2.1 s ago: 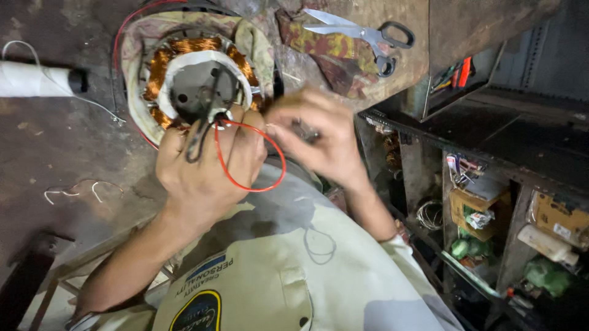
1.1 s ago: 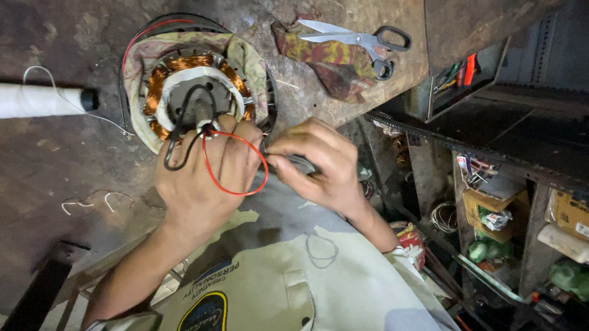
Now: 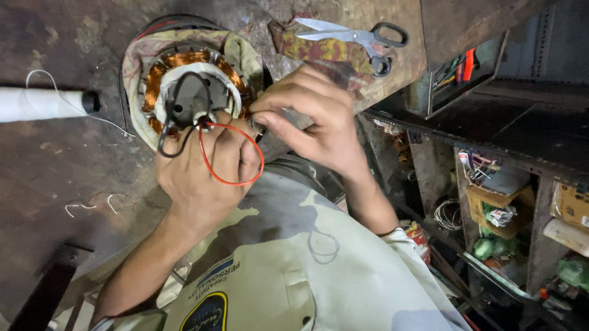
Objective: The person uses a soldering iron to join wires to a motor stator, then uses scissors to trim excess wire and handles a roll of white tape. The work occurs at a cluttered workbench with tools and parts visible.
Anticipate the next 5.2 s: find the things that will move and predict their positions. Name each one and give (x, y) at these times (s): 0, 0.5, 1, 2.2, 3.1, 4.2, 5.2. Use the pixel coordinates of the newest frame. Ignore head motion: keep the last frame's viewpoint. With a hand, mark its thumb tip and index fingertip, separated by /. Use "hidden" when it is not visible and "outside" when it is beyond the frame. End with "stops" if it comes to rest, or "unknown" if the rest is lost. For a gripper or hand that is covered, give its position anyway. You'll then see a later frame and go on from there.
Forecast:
left hand: (250, 134)/(243, 124) (251, 139)/(243, 129) (246, 136)/(239, 129) (248, 137)/(240, 129) (249, 140)/(238, 139) (249, 146)/(248, 131) (249, 158)/(257, 130)
right hand: (265, 121)/(266, 108) (264, 125)/(265, 110) (260, 129)/(258, 115) (273, 157)/(279, 141) (270, 131)/(275, 117) (297, 127)/(296, 135) (271, 137)/(275, 125)

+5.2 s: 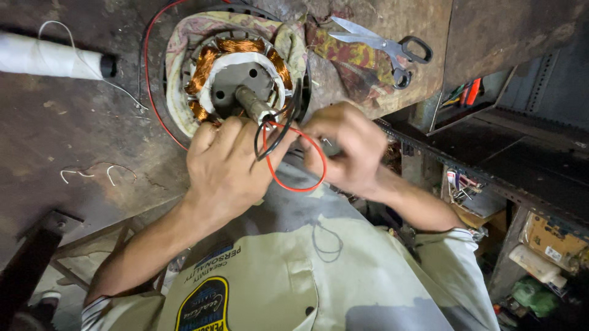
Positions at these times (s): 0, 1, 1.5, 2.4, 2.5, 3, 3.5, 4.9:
motor stator with copper windings and lead wires: (238, 85) (239, 81) (248, 75) (250, 75) (255, 72) (248, 78) (253, 76) (262, 80)
black-handled scissors: (387, 46) (387, 46) (397, 44) (310, 165) (310, 157) (303, 142) (365, 103) (384, 25)
left hand: (275, 153)/(290, 126) (291, 141)/(286, 119) (284, 136)/(294, 121) (296, 130)/(301, 120) (297, 125)/(302, 115) (300, 141)/(294, 121) (302, 146)/(297, 113) (297, 144)/(287, 132)
right hand: (301, 135)/(309, 124) (382, 65)/(387, 38) (403, 84)/(415, 47) (286, 226)/(308, 148) (280, 220)/(306, 140) (277, 207)/(294, 142) (315, 149)/(349, 113) (312, 137)/(309, 116)

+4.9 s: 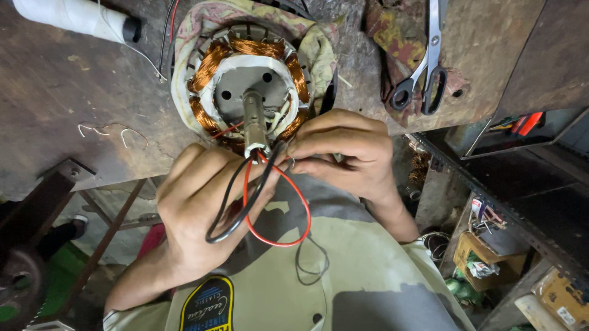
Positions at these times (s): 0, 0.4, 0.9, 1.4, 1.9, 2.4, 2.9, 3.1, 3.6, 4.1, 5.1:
motor stator with copper windings and lead wires: (248, 94) (248, 90) (249, 94) (248, 94) (248, 94) (247, 94) (244, 97) (237, 102) (233, 106) (232, 114) (241, 108)
left hand: (272, 178)/(259, 166) (260, 185)/(270, 161) (266, 184)/(264, 165) (264, 183)/(256, 167) (271, 181)/(261, 167) (273, 179)/(260, 168) (267, 179)/(255, 161) (247, 181)/(239, 161) (235, 193)/(238, 165) (235, 189)/(234, 171) (251, 194)/(248, 174)
right hand: (297, 168)/(298, 145) (298, 165)/(302, 143) (301, 161)/(302, 144) (306, 163)/(302, 146) (305, 160)/(302, 146) (301, 166)/(299, 146) (290, 166)/(294, 148) (287, 164)/(285, 146) (275, 171)/(270, 145) (276, 169)/(272, 149) (281, 168)/(271, 151)

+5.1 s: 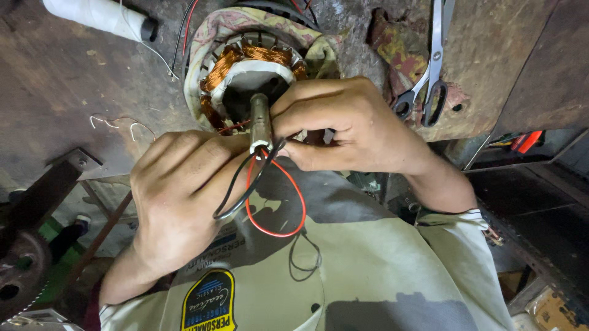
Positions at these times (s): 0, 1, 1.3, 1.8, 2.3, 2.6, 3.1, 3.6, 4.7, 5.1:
motor stator with copper windings and lead wires: (253, 92) (251, 90) (247, 92) (243, 105) (247, 103) (245, 102) (243, 102) (252, 96) (247, 88) (242, 86)
left hand: (256, 174)/(254, 154) (258, 156)/(257, 157) (246, 166)/(235, 145) (253, 167)/(245, 151) (247, 171)/(241, 153) (253, 162)/(244, 143) (251, 152)/(237, 133) (249, 143)/(239, 125) (251, 142)/(248, 120) (251, 135)/(247, 117)
right hand: (286, 153)/(278, 135) (285, 146)/(280, 130) (281, 147)/(278, 133) (278, 146)/(273, 139) (276, 138)/(276, 133) (274, 141)/(275, 134) (269, 142)/(270, 127) (271, 140)/(273, 119) (285, 147)/(281, 123) (285, 145)/(279, 118)

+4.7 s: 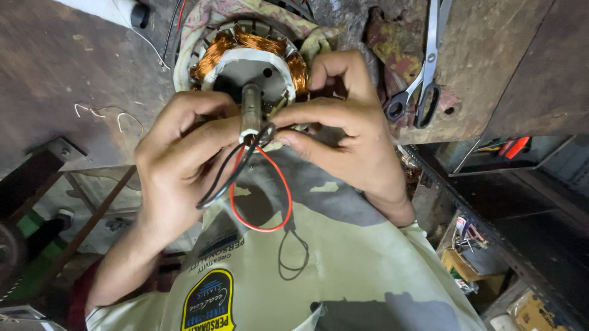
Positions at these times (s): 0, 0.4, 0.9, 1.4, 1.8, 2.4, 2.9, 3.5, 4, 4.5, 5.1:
motor stator with copper windings and lead wires: (248, 83) (244, 81) (254, 79) (256, 74) (258, 75) (258, 79) (250, 91) (251, 96) (255, 86) (254, 88) (277, 96)
left hand: (250, 139)/(249, 116) (251, 131)/(248, 113) (232, 128)/(224, 108) (243, 130)/(237, 106) (243, 121)/(233, 110) (234, 128)/(228, 115) (249, 152)/(237, 130) (252, 150)/(248, 133) (258, 146)/(252, 122) (246, 142)/(231, 114) (250, 135)/(222, 115)
right hand: (285, 145)/(282, 120) (284, 142)/(280, 115) (283, 146)/(285, 105) (283, 140)/(285, 111) (285, 140)/(285, 110) (289, 139)/(288, 112) (295, 133)/(292, 106) (302, 131)/(290, 111) (303, 138)/(290, 109) (281, 126)/(279, 108) (291, 128)/(297, 108)

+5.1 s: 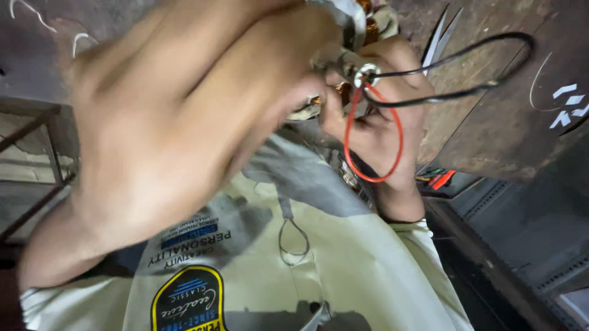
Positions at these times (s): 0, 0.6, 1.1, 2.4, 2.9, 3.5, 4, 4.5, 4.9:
motor stator with copper windings and lead wires: (339, 44) (305, 46) hidden (315, 35) (307, 34) (307, 35) (301, 40) (292, 40) (291, 39)
left hand: (300, 80)/(280, 37) (295, 128)/(277, 91) (349, 108)/(344, 65) (269, 77)/(275, 54) (274, 88)/(274, 59) (293, 82)/(280, 67) (294, 76)/(278, 72) (283, 74)/(270, 72) (277, 74)/(270, 70)
right hand: (320, 93)/(340, 70) (325, 107)/(336, 67) (318, 97)/(326, 54) (315, 81)/(334, 61) (318, 83)/(333, 62) (309, 93)/(333, 72) (310, 92)/(334, 83) (340, 87)/(340, 49) (330, 96)/(352, 69)

